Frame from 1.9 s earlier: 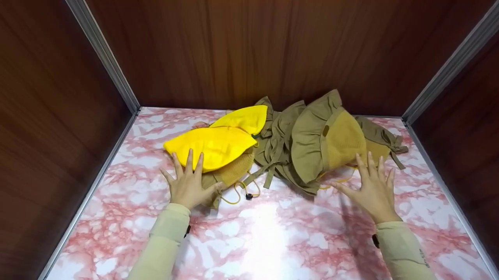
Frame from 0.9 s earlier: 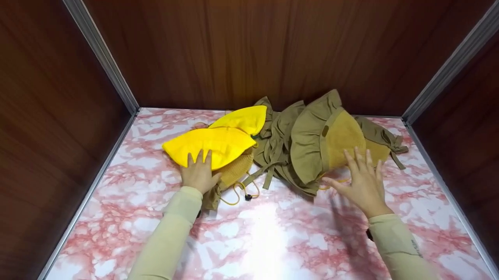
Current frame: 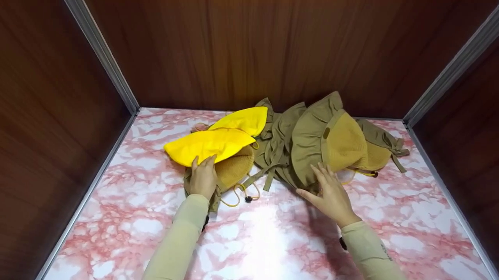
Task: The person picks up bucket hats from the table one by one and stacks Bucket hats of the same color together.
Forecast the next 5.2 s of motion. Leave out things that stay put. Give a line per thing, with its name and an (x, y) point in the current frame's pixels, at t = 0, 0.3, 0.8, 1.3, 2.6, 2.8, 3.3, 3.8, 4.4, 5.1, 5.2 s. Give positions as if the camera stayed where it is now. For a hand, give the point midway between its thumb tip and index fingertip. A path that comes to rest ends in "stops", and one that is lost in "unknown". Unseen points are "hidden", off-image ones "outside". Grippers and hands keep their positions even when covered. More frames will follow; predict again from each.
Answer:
yellow bucket hat: (211, 145) (218, 145) (246, 158) (261, 169) (256, 178) (256, 178) (260, 174) (270, 183) (280, 192) (289, 182) (291, 179)
left hand: (220, 157) (224, 157) (248, 171) (262, 185) (256, 178) (266, 185) (273, 194) (275, 199) (274, 208) (265, 189) (263, 187)
right hand: (308, 175) (303, 177) (294, 174) (297, 178) (274, 197) (273, 199) (280, 192) (288, 186) (302, 178) (311, 179) (312, 178)

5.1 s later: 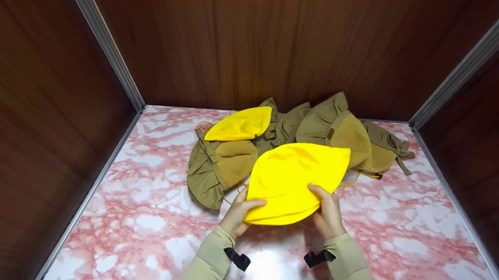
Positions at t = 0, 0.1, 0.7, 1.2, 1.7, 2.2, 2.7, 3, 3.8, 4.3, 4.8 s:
yellow bucket hat: (292, 181) (294, 179) (289, 176) (283, 178) (277, 180) (274, 184) (275, 191) (274, 197) (263, 208) (252, 215) (248, 217)
left hand: (268, 188) (265, 186) (264, 182) (264, 183) (257, 182) (254, 186) (244, 187) (238, 188) (226, 192) (222, 195) (218, 197)
right hand: (314, 179) (315, 178) (305, 185) (301, 189) (303, 187) (312, 185) (317, 188) (315, 192) (305, 201) (297, 209) (293, 217)

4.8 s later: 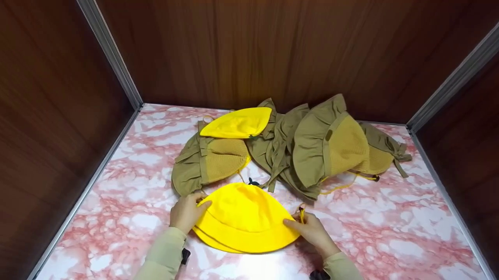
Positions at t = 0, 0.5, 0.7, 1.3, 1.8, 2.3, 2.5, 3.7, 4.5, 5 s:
yellow bucket hat with green sprout: (238, 124) (238, 124) (238, 124) (238, 124) (238, 124) (239, 123) (239, 123) (250, 138) (266, 160) (275, 162)
left hand: (214, 197) (214, 197) (215, 195) (238, 173) (237, 141) (227, 131) (227, 131) (264, 150) (288, 178) (276, 175)
right hand: (290, 218) (292, 220) (293, 218) (302, 208) (305, 207) (305, 206) (304, 205) (291, 164) (285, 173) (291, 165)

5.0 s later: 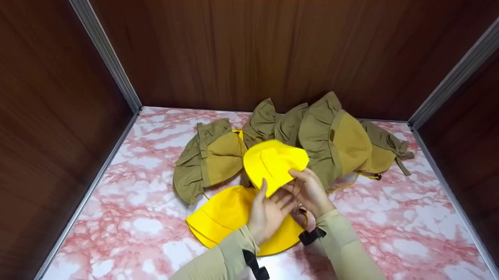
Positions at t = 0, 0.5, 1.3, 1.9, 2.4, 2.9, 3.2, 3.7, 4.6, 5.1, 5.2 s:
yellow bucket hat with green sprout: (274, 164) (281, 173) (272, 167) (279, 170) (282, 174) (282, 174) (283, 175) (291, 177) (274, 188) (263, 206) (259, 211)
left hand: (276, 177) (275, 168) (281, 178) (271, 172) (271, 177) (273, 180) (275, 181) (271, 178) (250, 187) (227, 205) (222, 205)
right hand: (291, 166) (308, 170) (303, 180) (310, 179) (315, 180) (311, 181) (307, 183) (312, 184) (319, 185) (310, 199) (304, 202)

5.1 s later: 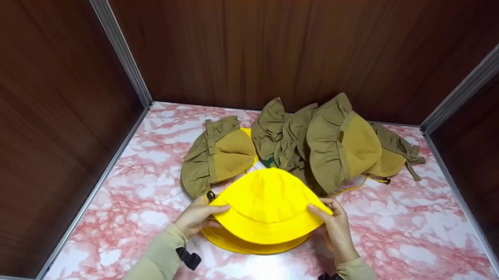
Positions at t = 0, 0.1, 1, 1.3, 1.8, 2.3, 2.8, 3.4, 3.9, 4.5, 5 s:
yellow bucket hat: (253, 248) (253, 248) (253, 248) (241, 254) (231, 246) (225, 242) (226, 240) (225, 236) (218, 233) stops
yellow bucket hat with green sprout: (269, 205) (265, 210) (253, 219) (247, 218) (233, 211) (228, 207) (228, 206) (225, 202) (219, 199) stops
left hand: (233, 201) (228, 201) (215, 205) (209, 203) (197, 195) (192, 192) (190, 191) (186, 186) (185, 185) (181, 184) (206, 171)
right hand: (316, 200) (310, 202) (296, 215) (291, 213) (278, 212) (273, 212) (282, 205) (339, 185) (338, 173) (341, 171) (339, 176)

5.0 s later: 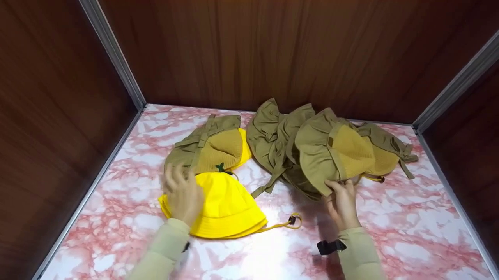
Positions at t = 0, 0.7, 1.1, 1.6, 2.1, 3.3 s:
khaki bucket hat with mesh crown: (331, 151) (321, 166) (314, 167) (309, 165) (300, 157) (309, 168)
left hand: (201, 173) (278, 175) (292, 163) (295, 173) (293, 173) (281, 172)
right hand: (334, 175) (327, 191) (325, 195) (331, 193) (346, 187) (341, 192)

